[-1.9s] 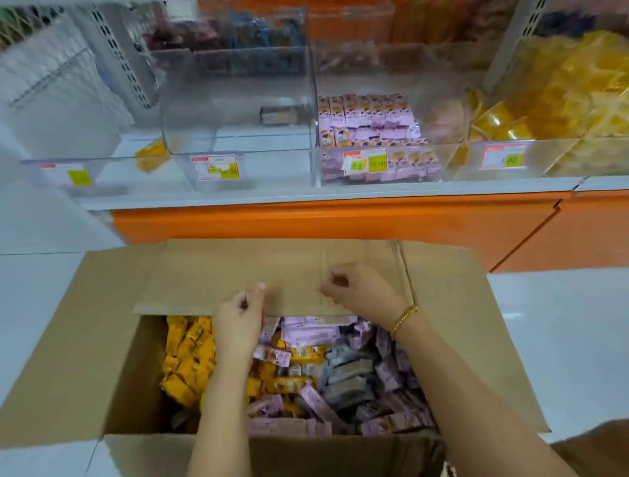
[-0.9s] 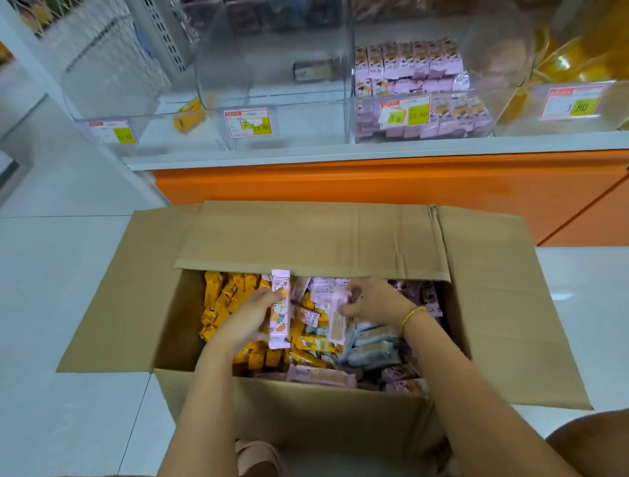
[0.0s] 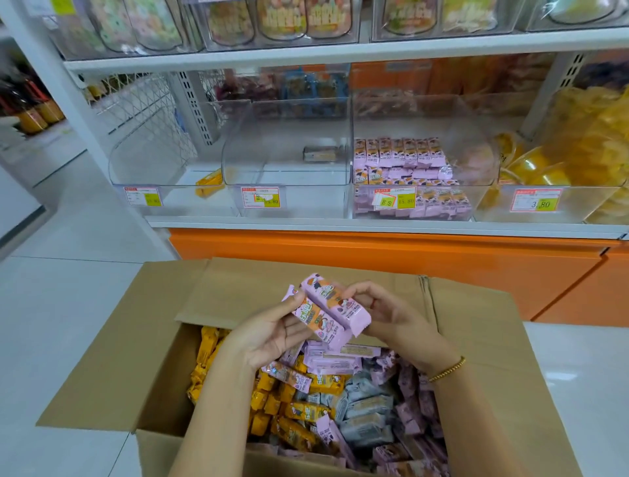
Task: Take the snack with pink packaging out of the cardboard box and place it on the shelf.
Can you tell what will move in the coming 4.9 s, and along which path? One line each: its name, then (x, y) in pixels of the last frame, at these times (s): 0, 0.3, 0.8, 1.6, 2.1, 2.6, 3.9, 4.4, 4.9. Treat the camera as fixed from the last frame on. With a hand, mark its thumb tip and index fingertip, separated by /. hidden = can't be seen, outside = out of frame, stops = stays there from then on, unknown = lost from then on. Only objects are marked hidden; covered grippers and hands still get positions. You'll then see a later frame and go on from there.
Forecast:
pink snack packet: (316, 321) (317, 305) (401, 145) (388, 176) stops
pink snack packet: (336, 303) (335, 299) (419, 142) (408, 165) (403, 176) stops
pink snack packet: (287, 376) (287, 376) (287, 376) (287, 376) (285, 373) (293, 376) (352, 243) (421, 170) (419, 176)
pink snack packet: (333, 437) (333, 437) (333, 437) (333, 437) (333, 437) (330, 423) (372, 240) (438, 167) (433, 177)
left hand: (310, 294)/(315, 299) (324, 291)/(324, 298) (349, 177)/(336, 163) (320, 217)/(314, 245) (270, 371)/(265, 369) (288, 357)/(272, 373) (351, 224)/(352, 227) (372, 181)/(359, 162) (369, 189)/(361, 173)
right hand: (350, 328)/(340, 301) (344, 308)/(333, 280) (403, 161)/(420, 137) (392, 173)/(405, 187) (345, 412)/(348, 414) (328, 416)/(332, 406) (354, 271)/(369, 230) (425, 166)/(451, 169) (424, 164)/(439, 182)

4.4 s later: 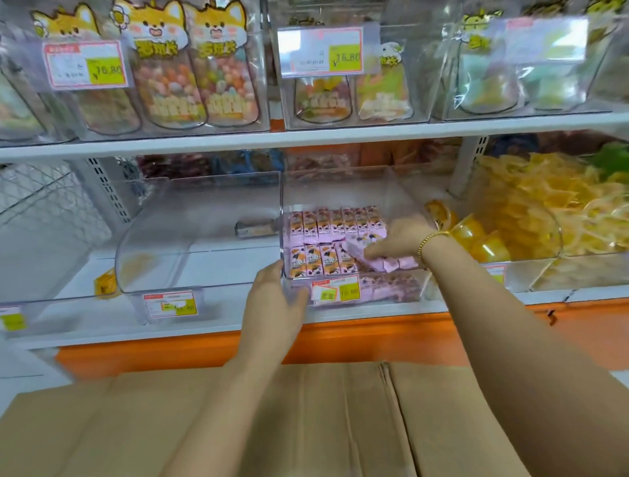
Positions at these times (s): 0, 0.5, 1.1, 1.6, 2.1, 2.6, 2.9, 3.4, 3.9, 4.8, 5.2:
pink snack packet: hidden hidden outside outside outside outside outside outside outside (321, 376) (331, 387)
pink snack packet: hidden hidden outside outside outside (321, 474) outside outside outside (346, 403) (331, 320)
left hand: (305, 278)/(290, 254) (303, 290)/(293, 267) outside outside/(272, 476) outside outside/(199, 474) outside/(268, 471) outside/(308, 474) outside (342, 412)/(321, 372) (326, 391)/(324, 367)
right hand: (365, 249)/(393, 253) (364, 247)/(383, 263) outside outside/(335, 476) outside (338, 469)/(318, 459) outside (352, 475)/outside (370, 464)/(351, 459) (330, 397)/(341, 342) (337, 346)/(328, 298)

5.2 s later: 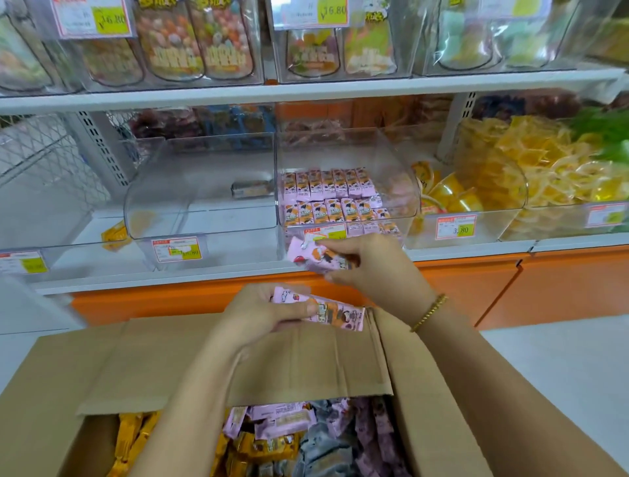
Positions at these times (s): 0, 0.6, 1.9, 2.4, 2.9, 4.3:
pink snack packet: (319, 309) (338, 224) (374, 207) (374, 207) (374, 207) hidden
pink snack packet: (320, 257) (359, 220) (388, 205) (388, 205) (388, 205) hidden
pink snack packet: hidden hidden hidden hidden (368, 459) (366, 218)
left hand: (316, 310)/(314, 294) (345, 206)/(349, 207) (341, 212)/(337, 230) (275, 452)/(277, 450) (287, 463)/(280, 439) (333, 210)/(335, 203)
right hand: (325, 274)/(317, 236) (364, 250)/(356, 183) (370, 212)/(384, 224) (356, 457)/(370, 456) outside/(360, 439) (377, 230)/(381, 224)

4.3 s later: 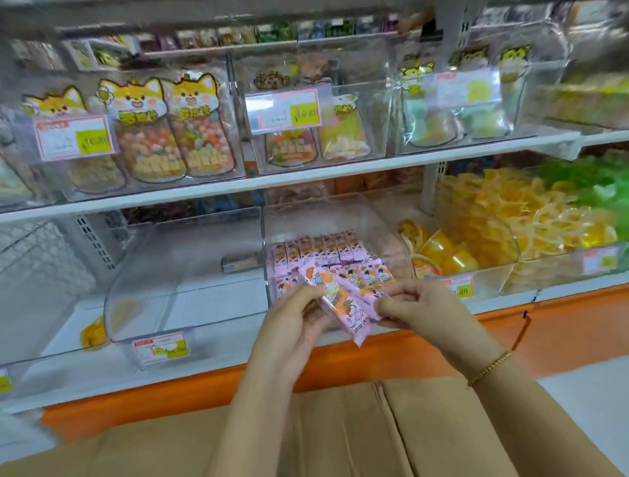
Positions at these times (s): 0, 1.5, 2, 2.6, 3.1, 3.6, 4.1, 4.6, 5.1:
pink snack packet: (335, 301) (354, 252) (316, 267) (280, 246) stops
pink snack packet: (362, 295) (356, 242) hidden hidden hidden hidden hidden hidden hidden
left hand: (326, 292)/(328, 286) (347, 255)/(339, 256) (272, 246)/(265, 227) (277, 276)/(273, 260) outside outside outside outside outside
right hand: (375, 309)/(377, 300) (359, 249)/(358, 245) (307, 279)/(324, 255) (289, 253)/(285, 249) outside outside outside outside outside

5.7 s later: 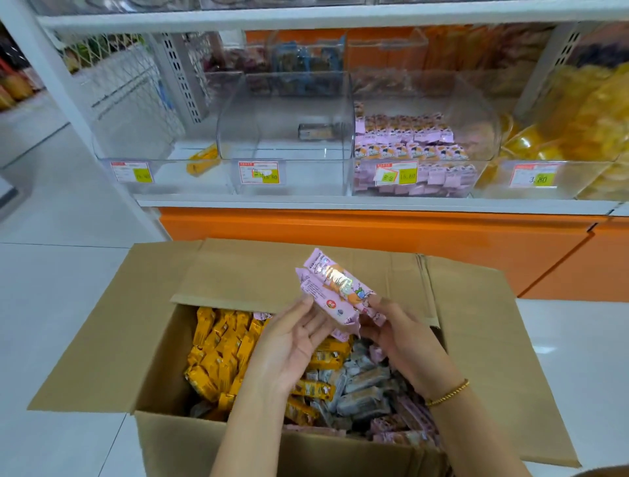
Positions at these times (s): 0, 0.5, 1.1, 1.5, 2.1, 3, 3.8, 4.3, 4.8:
pink snack packet: (327, 298) (325, 289) (354, 242) (395, 143) (369, 112) (375, 117) stops
pink snack packet: (344, 283) (358, 254) (379, 250) (400, 124) (380, 108) (388, 116) stops
pair of pink snack packets: hidden hidden hidden hidden hidden hidden (390, 433) (360, 358) (368, 316)
left hand: (315, 302)/(326, 291) (321, 294)/(328, 272) (346, 235)/(370, 240) (350, 138)/(364, 138) (362, 141)/(350, 108) (324, 398)/(314, 395) (327, 449)/(324, 435) (362, 379)/(360, 389) (370, 320)/(364, 307)
right hand: (358, 299)/(345, 305) (375, 279)/(372, 265) (383, 237)/(364, 188) (411, 158)/(410, 119) (381, 103)/(382, 114) (391, 386)/(396, 384) (405, 448)/(372, 414) (354, 363)/(350, 336) (353, 293)/(378, 295)

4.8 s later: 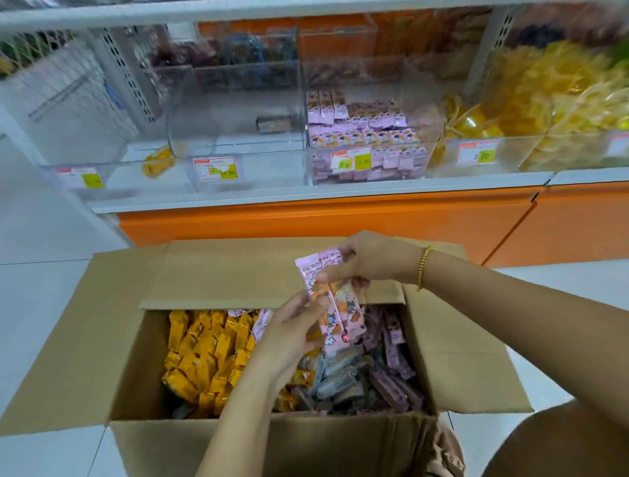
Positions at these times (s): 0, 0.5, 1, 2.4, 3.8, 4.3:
pair of pink snack packets: (332, 298) (334, 284) (382, 92) (358, 102) stops
pair of pink snack packets: hidden hidden hidden hidden (282, 277) (276, 217)
cardboard box with flaps: (270, 339) (270, 339) (270, 339) (270, 339) (273, 285) (265, 306)
left hand: (332, 301)/(328, 290) (353, 291)/(352, 267) (321, 137)/(312, 126) (295, 316)/(294, 329) (252, 235)/(240, 194) (288, 232)/(293, 233)
right hand: (313, 278)/(339, 278) (359, 260)/(320, 242) (381, 114)/(405, 106) (379, 330)/(362, 297) (290, 285)/(295, 276) (279, 238)/(289, 219)

